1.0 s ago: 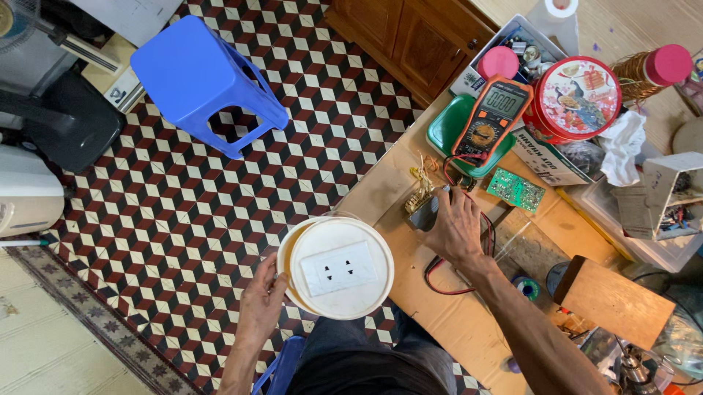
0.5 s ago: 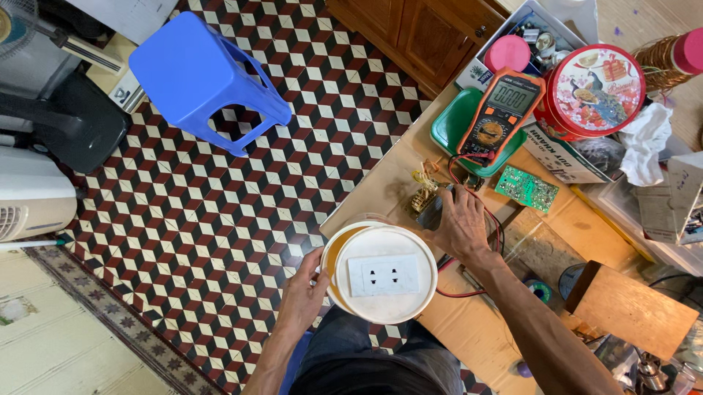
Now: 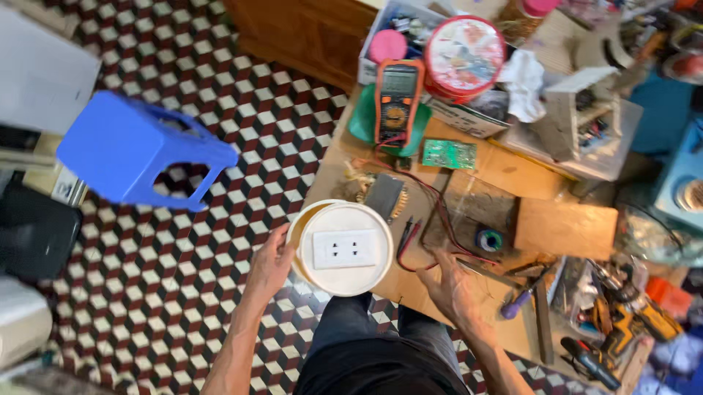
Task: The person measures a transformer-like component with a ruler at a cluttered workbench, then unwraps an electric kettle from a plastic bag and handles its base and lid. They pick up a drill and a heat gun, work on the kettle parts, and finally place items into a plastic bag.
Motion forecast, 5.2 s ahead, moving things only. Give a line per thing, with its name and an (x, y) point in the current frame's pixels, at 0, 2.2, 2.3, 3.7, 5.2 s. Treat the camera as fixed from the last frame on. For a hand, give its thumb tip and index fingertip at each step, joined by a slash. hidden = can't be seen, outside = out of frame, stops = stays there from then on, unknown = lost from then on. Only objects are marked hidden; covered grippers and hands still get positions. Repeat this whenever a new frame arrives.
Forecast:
right hand: (418, 273)/(427, 250) (621, 394)/(619, 383) outside outside outside

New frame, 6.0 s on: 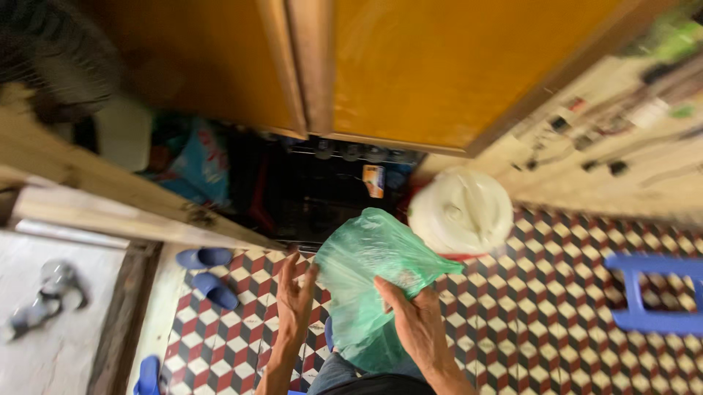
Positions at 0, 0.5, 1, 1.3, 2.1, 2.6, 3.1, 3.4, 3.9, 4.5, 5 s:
green plastic bag: (373, 280) outside outside outside outside outside outside outside outside outside outside
left hand: (316, 263)/(308, 247) outside/(595, 392) outside outside outside outside outside outside outside outside outside
right hand: (382, 285)/(378, 295) outside outside outside outside outside outside outside outside outside outside

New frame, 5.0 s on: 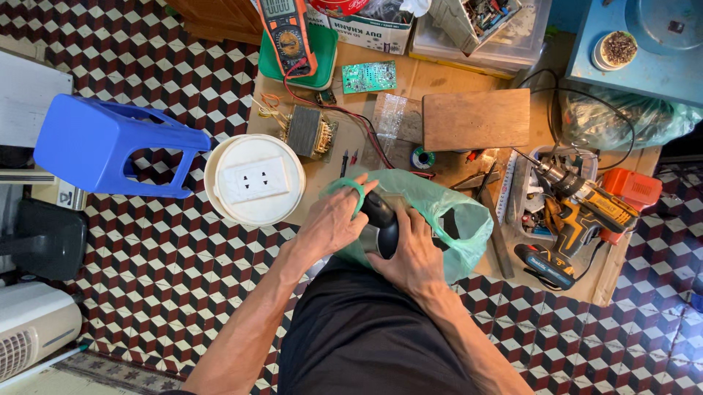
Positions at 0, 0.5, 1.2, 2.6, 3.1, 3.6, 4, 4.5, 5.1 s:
green plastic bag: (417, 219) (418, 223) (395, 224) (405, 224) (401, 201) (401, 193) (420, 218) (421, 228) (439, 239)
steel electric kettle: (382, 222) (384, 221) (370, 217) (533, 99) (525, 84) (518, 97) stops
round black kettle base: (433, 231) (433, 231) (433, 231) (433, 231) (433, 231) (429, 224) (426, 220) (426, 229) (360, 194)
left hand: (358, 215)/(372, 179) (349, 220)/(361, 195) (330, 249)/(319, 224) (328, 231)/(308, 198) (338, 226)/(303, 190) (423, 209)/(421, 200) (431, 228)/(420, 190) (421, 209)/(418, 196) (310, 172)/(314, 158)
right hand: (370, 256)/(401, 205) (461, 205)/(468, 201) (370, 246)/(387, 197) (609, 64)/(634, 8) outside (467, 207)/(458, 186) (459, 236)/(469, 217) (448, 233)/(458, 216) (421, 221)/(426, 227)

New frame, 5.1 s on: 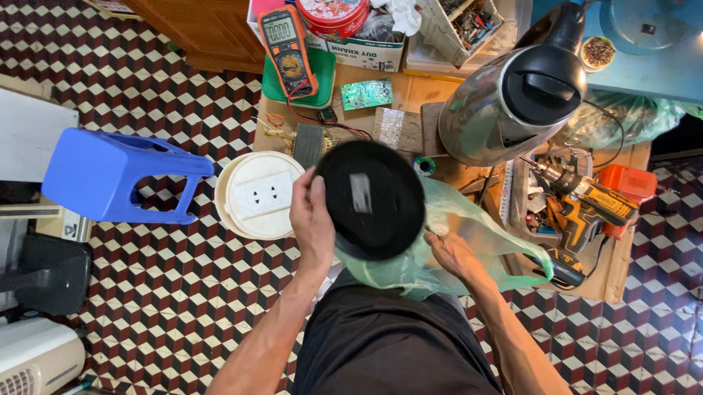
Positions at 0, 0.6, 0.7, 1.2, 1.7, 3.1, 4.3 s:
green plastic bag: (445, 244) (444, 215) (445, 212) (445, 220) (467, 216) (511, 319) outside
round black kettle base: (368, 200) (310, 164) (302, 167) (338, 175) (363, 177) (384, 161) hidden
left hand: (320, 182)/(322, 169) (325, 176)/(347, 166) (324, 179)/(352, 166) (311, 182)/(320, 172) (310, 172)/(313, 161) (473, 299)/(476, 269) outside
right hand: (426, 227)/(432, 234) (400, 241)/(402, 221) (397, 235)/(400, 218) (369, 266)/(368, 226) (394, 250)/(398, 213) (503, 338)/(498, 324) outside

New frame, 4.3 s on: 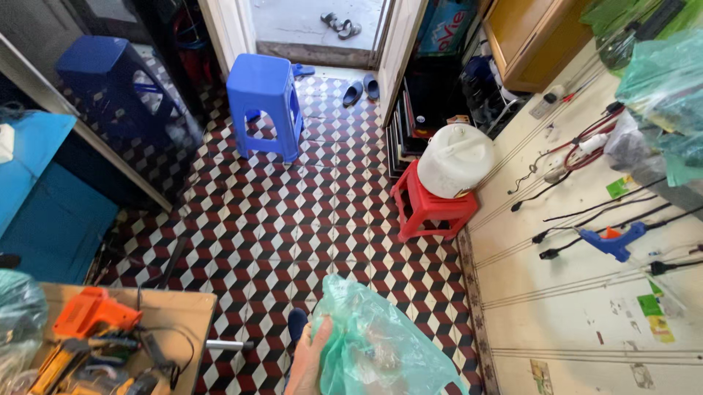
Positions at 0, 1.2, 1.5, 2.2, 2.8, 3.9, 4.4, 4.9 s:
green plastic bag: (379, 346) (372, 153) (401, 144) (444, 141) (461, 165) stops
left hand: (330, 318)/(334, 320) (359, 136)/(357, 150) (400, 140)/(403, 138) (431, 125)/(441, 119) (361, 156)/(357, 145) (445, 133)/(446, 140) (460, 155)/(459, 164) (425, 183)/(428, 192)
right hand: (363, 340)/(353, 323) (382, 150)/(381, 146) (397, 144)/(396, 142) (451, 137)/(443, 146) (458, 160)/(465, 155) (457, 148)/(459, 152) (440, 180)/(459, 199) (400, 201)/(411, 226)

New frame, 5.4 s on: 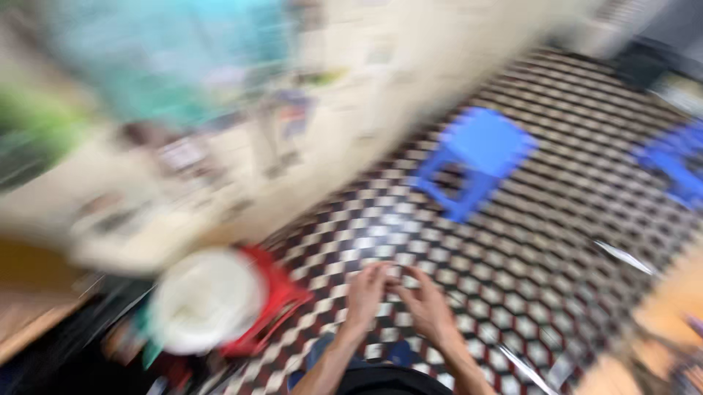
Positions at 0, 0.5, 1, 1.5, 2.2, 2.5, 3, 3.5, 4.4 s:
left hand: (386, 263)/(393, 263) (517, 269)/(520, 292) (681, 303)/(673, 313) outside outside outside outside outside outside
right hand: (395, 287)/(405, 268) (520, 308)/(528, 305) (622, 350)/(618, 355) outside outside outside outside outside outside

